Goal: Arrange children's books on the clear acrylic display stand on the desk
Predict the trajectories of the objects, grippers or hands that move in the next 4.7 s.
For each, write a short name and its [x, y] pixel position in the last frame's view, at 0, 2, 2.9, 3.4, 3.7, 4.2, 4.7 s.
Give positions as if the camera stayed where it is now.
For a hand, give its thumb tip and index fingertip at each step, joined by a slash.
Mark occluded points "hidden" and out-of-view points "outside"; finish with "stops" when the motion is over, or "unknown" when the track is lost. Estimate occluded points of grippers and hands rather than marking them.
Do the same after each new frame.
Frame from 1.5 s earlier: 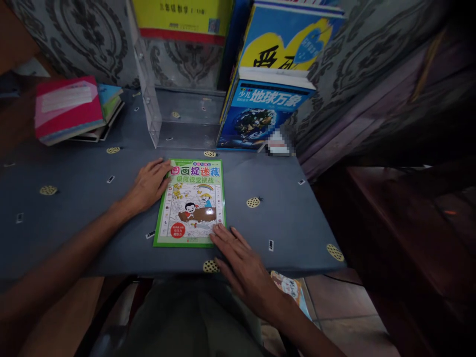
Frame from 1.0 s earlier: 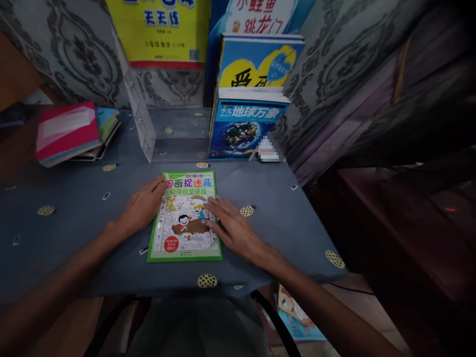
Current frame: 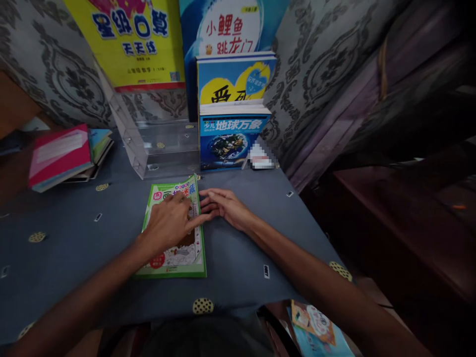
green picture puzzle book: [174, 226] [157, 214] [164, 201] [154, 199] [145, 180] hidden outside
left hand: [207, 214]/[188, 212] [106, 176]/[147, 190] [129, 209]/[139, 191] [129, 207]/[143, 199] [118, 191]/[131, 181] outside [49, 38]/[52, 24]
right hand: [204, 193]/[199, 194] [195, 193]/[187, 190] [196, 191]/[191, 193] [187, 187]/[182, 184] [176, 176]/[174, 171] unknown

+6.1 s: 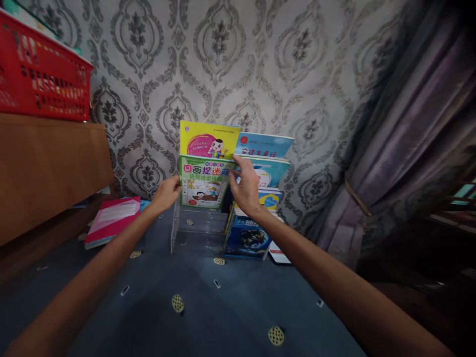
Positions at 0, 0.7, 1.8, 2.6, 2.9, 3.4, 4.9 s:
left hand: [180, 187]/[182, 187] [183, 178]/[181, 182] [183, 178]/[181, 177] [180, 174]/[180, 182] [179, 175]/[181, 183] [180, 177]/[181, 185] [123, 236]/[121, 229]
right hand: [232, 172]/[227, 155] [226, 189]/[214, 183] [215, 202]/[206, 194] [223, 205]/[212, 199] [218, 220]/[207, 215] [215, 233]/[204, 229] [217, 290]/[207, 289]

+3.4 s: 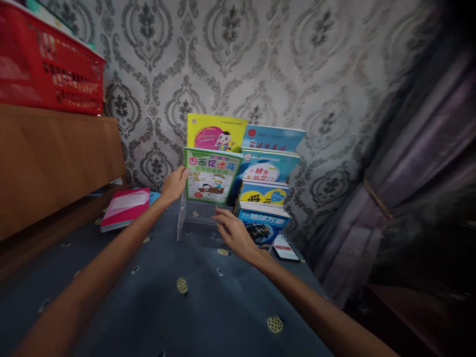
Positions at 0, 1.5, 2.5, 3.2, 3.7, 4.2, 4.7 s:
pink picture puzzle book: [126, 206] [128, 207] [127, 214] [134, 273] [158, 299] [195, 308] [236, 318]
left hand: [187, 169]/[188, 177] [134, 223]/[132, 217] [130, 229]/[136, 215] [145, 291]/[152, 278] [155, 270]/[151, 256] [177, 288]/[166, 275] [210, 293]/[215, 280]
right hand: [219, 224]/[209, 219] [219, 277]/[210, 275] [219, 278]/[209, 277] [220, 279]/[209, 278] [220, 281]/[209, 278] [229, 273]/[220, 269] [216, 295]/[208, 282]

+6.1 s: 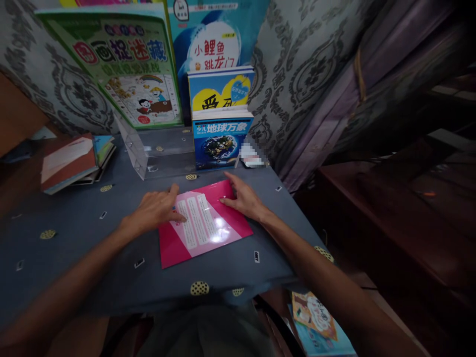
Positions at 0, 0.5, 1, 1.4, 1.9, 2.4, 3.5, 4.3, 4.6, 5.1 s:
pink picture puzzle book: [204, 222] [202, 206] [204, 200] [203, 211] [198, 214] [198, 214] [202, 217] [207, 219] stops
left hand: [185, 216]/[177, 198] [176, 191]/[175, 189] [167, 217]/[183, 221] [176, 230]/[185, 230] [177, 255]/[188, 241] [178, 269]/[187, 253] [185, 243]/[198, 234] [184, 205]/[188, 199] stops
right hand: [219, 198]/[221, 172] [229, 184]/[234, 177] [254, 206]/[248, 207] [239, 225]/[236, 225] [203, 254]/[192, 239] [164, 249]/[152, 234] [216, 201]/[211, 190] [228, 220]/[227, 218] [175, 203]/[177, 189] [200, 194]/[199, 181]

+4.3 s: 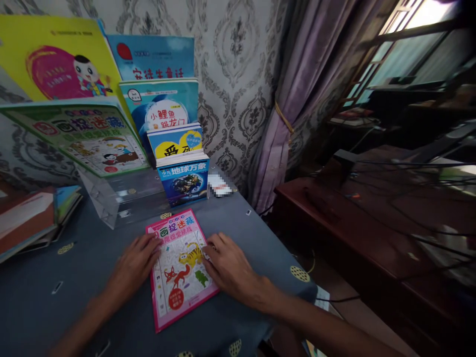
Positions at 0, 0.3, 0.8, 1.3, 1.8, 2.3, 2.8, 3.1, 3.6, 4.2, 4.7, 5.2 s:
left hand: [157, 251]/[162, 242] [159, 251]/[162, 239] [159, 250]/[162, 240] [160, 251]/[163, 240] [160, 248]/[164, 238] [158, 247]/[161, 233] [157, 246]/[160, 233] [153, 244]/[159, 232] [152, 245]/[160, 233] [204, 251]/[214, 242] [176, 255]/[181, 236] [154, 238]/[154, 227]
right hand: [203, 260]/[203, 257] [145, 251]/[148, 234] [173, 235]/[173, 220] [184, 260]/[184, 237] [184, 289]/[182, 259] [164, 250]/[165, 232] [167, 238]/[168, 222] [150, 279]/[154, 244] [162, 333]/[155, 289] [187, 311]/[176, 296] [186, 298]/[175, 281] [179, 231]/[179, 217]

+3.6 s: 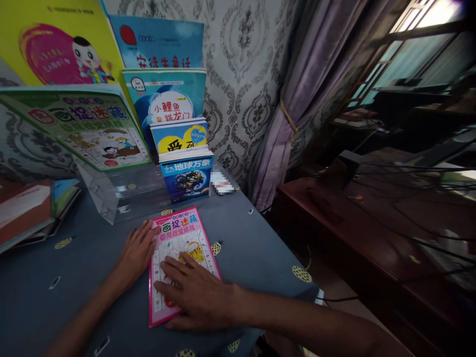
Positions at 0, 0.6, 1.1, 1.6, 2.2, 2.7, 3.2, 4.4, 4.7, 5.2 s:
pink picture puzzle book: [184, 263] [184, 263] [184, 263] [180, 256] [167, 254] [152, 274] [153, 264] stops
left hand: [153, 242]/[161, 230] [206, 249]/[216, 240] [177, 253]/[183, 233] [155, 236]/[155, 223] [147, 229]/[150, 227] [147, 226]/[150, 232] [158, 242]/[161, 229] [116, 260]/[123, 237] [118, 264]/[125, 238] [121, 263]/[127, 241]
right hand: [164, 332]/[156, 287] [189, 310]/[178, 295] [188, 296]/[176, 279] [181, 228]/[180, 214] [181, 219]/[187, 204] [182, 225]/[181, 220] [183, 228]/[175, 222] [113, 334]/[109, 305] [157, 311]/[151, 280] [195, 291]/[190, 263]

